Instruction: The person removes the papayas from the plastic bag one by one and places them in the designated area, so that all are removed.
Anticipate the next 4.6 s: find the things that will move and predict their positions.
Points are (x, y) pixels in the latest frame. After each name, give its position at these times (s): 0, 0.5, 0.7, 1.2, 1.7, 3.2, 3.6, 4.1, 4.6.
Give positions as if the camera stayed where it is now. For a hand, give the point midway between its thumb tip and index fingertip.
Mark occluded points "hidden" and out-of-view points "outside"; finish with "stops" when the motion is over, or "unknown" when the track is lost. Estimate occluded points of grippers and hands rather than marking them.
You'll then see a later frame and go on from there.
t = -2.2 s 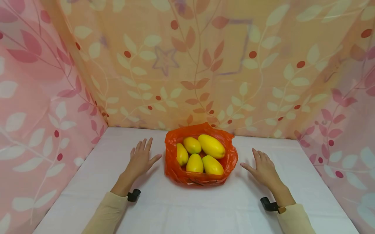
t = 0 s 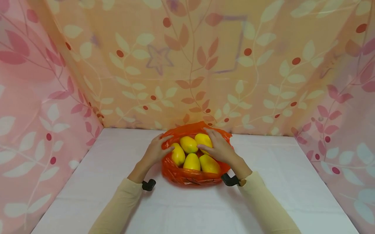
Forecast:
small yellow papaya: (178, 155) (178, 155) (178, 155) (178, 155) (174, 153) (175, 149) (187, 141) (202, 132) (224, 125)
left hand: (172, 142) (169, 144) (168, 143) (166, 144) stops
right hand: (200, 138) (187, 139) (182, 142) (173, 150) (171, 153) (174, 148) (185, 140) (201, 129) (224, 123)

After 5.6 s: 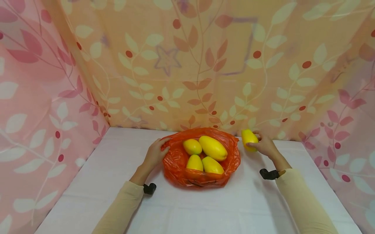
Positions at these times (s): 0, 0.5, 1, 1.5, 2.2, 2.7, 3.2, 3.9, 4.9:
right hand: (250, 138) (249, 142) (249, 140) (250, 140) (246, 123) (217, 121) (196, 133) (188, 145) (186, 144)

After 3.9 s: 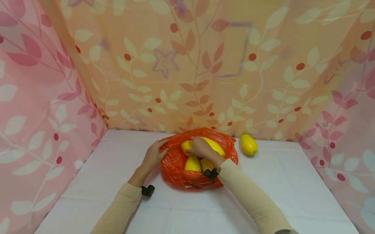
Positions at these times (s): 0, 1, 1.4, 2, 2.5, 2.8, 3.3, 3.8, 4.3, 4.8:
small yellow papaya: (189, 148) (187, 148) (187, 146) (188, 146) (189, 146) (191, 146) (194, 146) (200, 139) (210, 129) (222, 124)
right hand: (186, 146) (184, 146) (186, 145) (186, 145) (187, 145) (189, 145) (193, 145) (199, 138) (210, 128) (223, 123)

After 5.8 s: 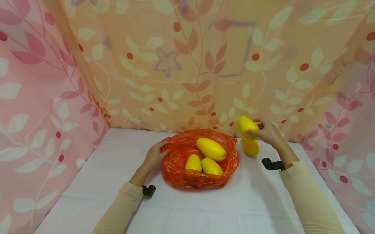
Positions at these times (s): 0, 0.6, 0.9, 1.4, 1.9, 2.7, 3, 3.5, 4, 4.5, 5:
small yellow papaya: (248, 128) (260, 133) (264, 136) (267, 141) (266, 146) (263, 147) stops
right hand: (250, 125) (261, 131) (265, 134) (268, 139) (268, 144) (272, 143) (276, 138) (267, 130) (253, 124) (234, 127) (213, 137)

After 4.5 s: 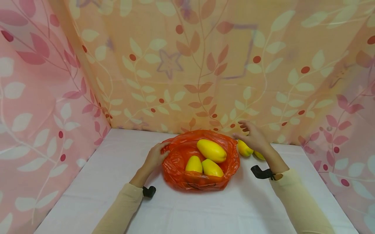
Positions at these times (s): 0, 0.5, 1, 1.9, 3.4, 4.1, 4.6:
large yellow papaya: (212, 151) (212, 151) (211, 150) (209, 151) (210, 145) (219, 130) (237, 123)
right hand: (235, 129) (214, 138) (209, 146) (207, 150) (210, 143) (221, 128) (238, 120)

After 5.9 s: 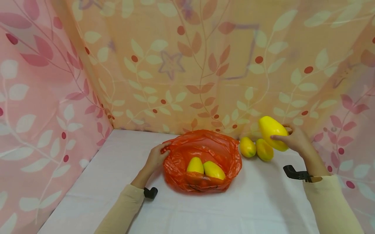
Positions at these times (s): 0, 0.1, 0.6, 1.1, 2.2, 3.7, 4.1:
large yellow papaya: (274, 133) (276, 134) (284, 142) (286, 149) (285, 152) stops
right hand: (277, 130) (279, 132) (284, 141) (289, 147) (289, 149) (290, 148) (295, 135)

